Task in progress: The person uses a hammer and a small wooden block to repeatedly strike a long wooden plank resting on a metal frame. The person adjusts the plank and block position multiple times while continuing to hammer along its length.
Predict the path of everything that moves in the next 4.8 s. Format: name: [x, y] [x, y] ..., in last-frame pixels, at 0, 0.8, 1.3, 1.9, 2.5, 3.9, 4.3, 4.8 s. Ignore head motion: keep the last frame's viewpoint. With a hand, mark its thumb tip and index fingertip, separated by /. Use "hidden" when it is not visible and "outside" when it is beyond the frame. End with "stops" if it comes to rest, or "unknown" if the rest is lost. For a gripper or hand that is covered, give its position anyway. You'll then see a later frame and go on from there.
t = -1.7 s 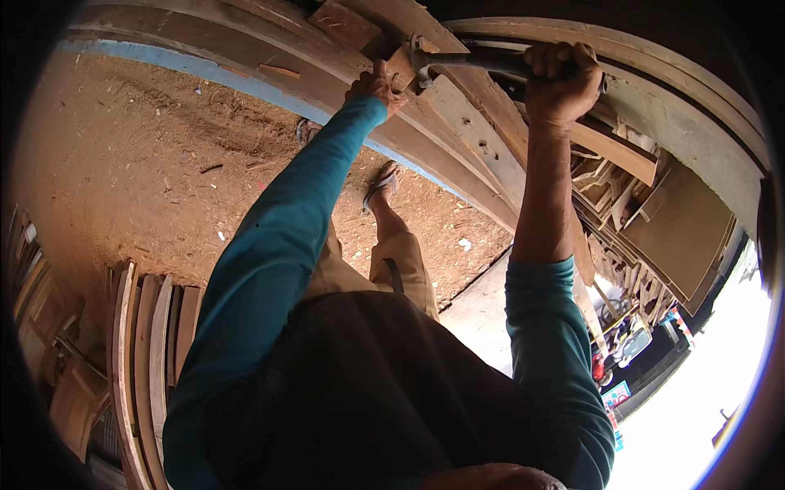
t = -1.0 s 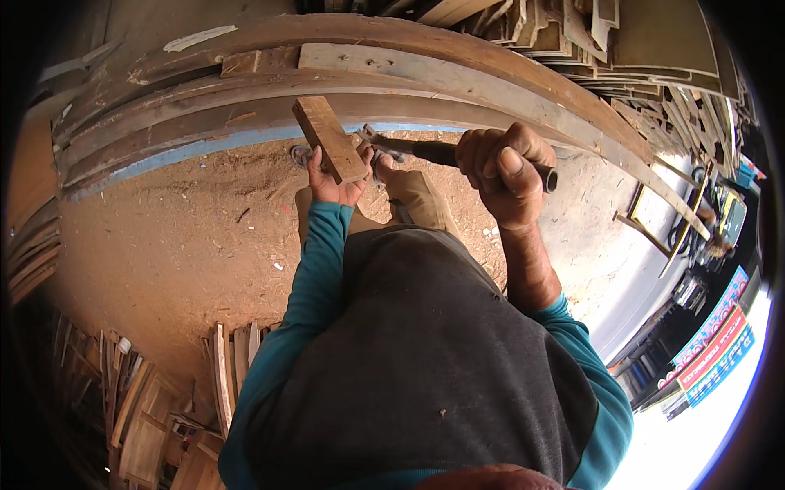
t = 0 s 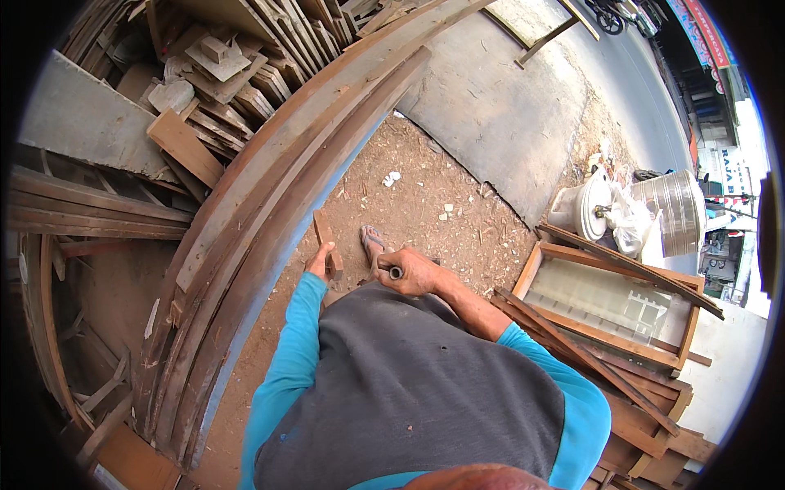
claw hammer with dark grip: [388, 268] [330, 270] [267, 341] [218, 309] [187, 341] [186, 356] [148, 332] [146, 339]
small wooden block: [328, 243] [309, 264] [252, 325] [237, 370] [286, 399] [299, 391] [312, 384] [326, 374]
left hand: [330, 242]/[336, 244] [302, 274]/[325, 260] [252, 335]/[266, 317] [240, 376]/[241, 358] [285, 403]/[289, 392] [297, 394]/[305, 384] [310, 388]/[318, 379] [324, 376]/[332, 366]
right hand: [379, 276]/[390, 275] [336, 293]/[333, 284] [292, 355]/[283, 323] [232, 312]/[228, 299] [189, 333]/[184, 325] [183, 349]/[177, 339] [158, 339]/[160, 323] [158, 343]/[156, 330]

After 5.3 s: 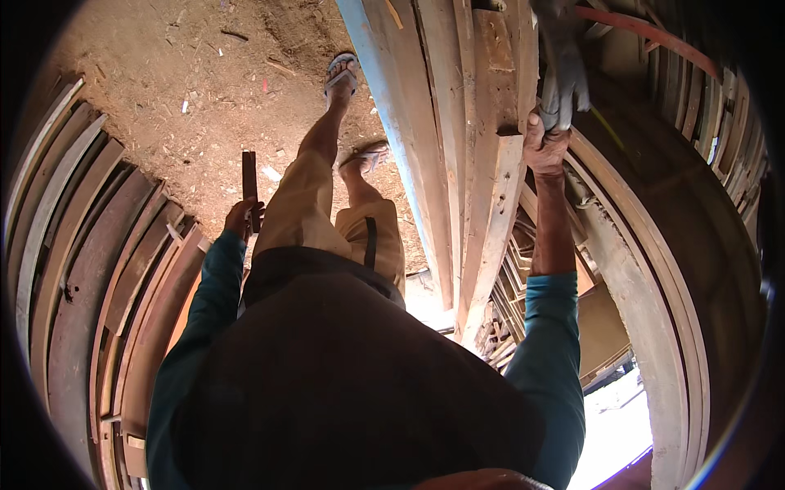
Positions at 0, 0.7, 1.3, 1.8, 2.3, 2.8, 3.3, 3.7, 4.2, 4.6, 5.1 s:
claw hammer with dark grip: [554, 80] [522, 75] [542, 71] [550, 70] [452, 27] [437, 38] outside outside outside outside [514, 103]
small wooden block: [250, 191] [249, 188] [246, 179] [244, 148] [230, 158] [238, 156] [243, 154] [240, 151] [244, 147] [234, 169] [242, 176]
left hand: [250, 198]/[257, 200] [250, 198]/[257, 199] [245, 186]/[250, 188] [243, 155]/[250, 156] [229, 163]/[236, 166] [235, 161]/[244, 165] [241, 158]/[249, 163] [239, 155]/[246, 161] [242, 151]/[251, 158] [233, 171]/[242, 177] [241, 182]/[248, 186]
right hand: [525, 110]/[534, 107] [521, 106]/[530, 117] [553, 99]/[545, 78] [559, 55]/[562, 54] [415, 22]/[424, 17] [394, 42]/[400, 42] outside outside outside outside [494, 110]/[504, 94]

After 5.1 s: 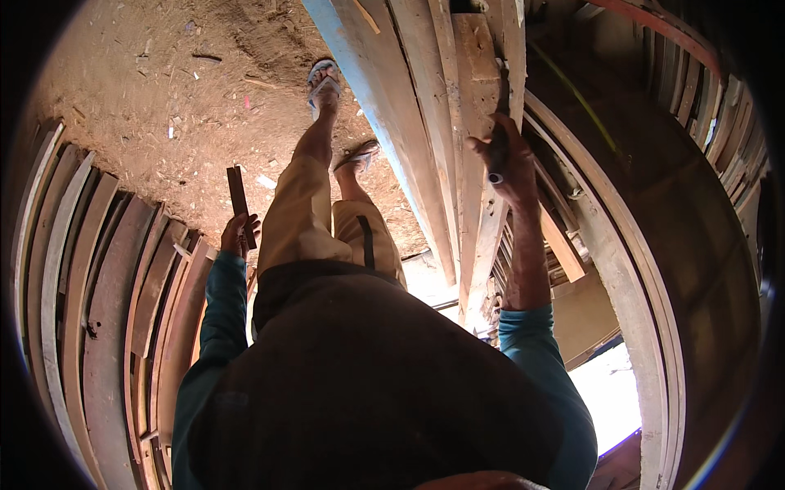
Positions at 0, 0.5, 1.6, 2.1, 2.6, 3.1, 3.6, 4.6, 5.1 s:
claw hammer with dark grip: [499, 129] [495, 124] [531, 76] [504, 97] [491, 87] [514, 92] [492, 140] [516, 133] [481, 129]
small wooden block: [240, 207] [250, 212] [260, 219] [251, 214] [247, 212] [239, 214] [237, 215] [244, 224] [240, 217]
left hand: [241, 214]/[248, 213] [251, 220]/[256, 217] [262, 228]/[269, 224] [252, 225]/[259, 222] [247, 221]/[255, 218] [239, 221]/[247, 218] [236, 224]/[244, 222] [242, 231]/[250, 231] [241, 228]/[251, 227]
right hand: [478, 138]/[488, 119] [502, 108]/[491, 112] [505, 97]/[517, 101] [496, 102]/[508, 107] [479, 97]/[492, 103] [485, 107]/[497, 114] [461, 133]/[456, 147] [522, 133]/[539, 120] [461, 141]/[465, 150]

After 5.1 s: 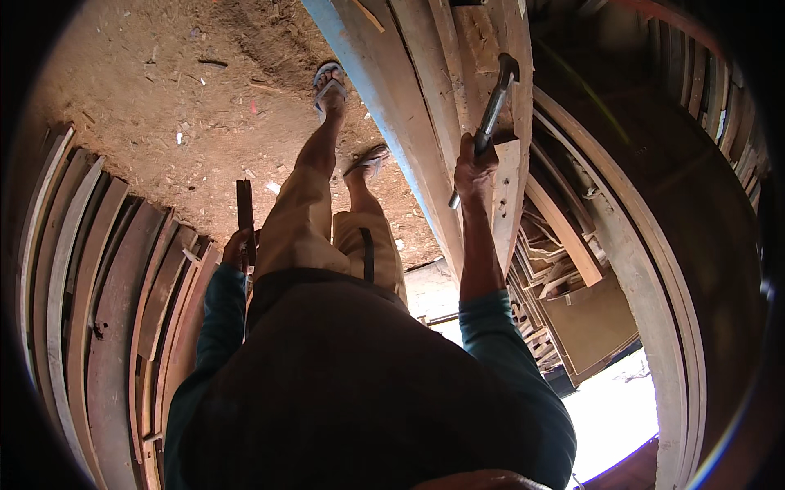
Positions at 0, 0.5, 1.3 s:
claw hammer with dark grip: [488, 122] [480, 97] [413, 159]
small wooden block: [245, 222] [243, 235] [215, 199]
left hand: [245, 232]/[256, 231] [241, 245]/[249, 244] [215, 202]/[219, 206]
right hand: [468, 136]/[472, 145] [458, 112]/[459, 118] [405, 183]/[412, 183]

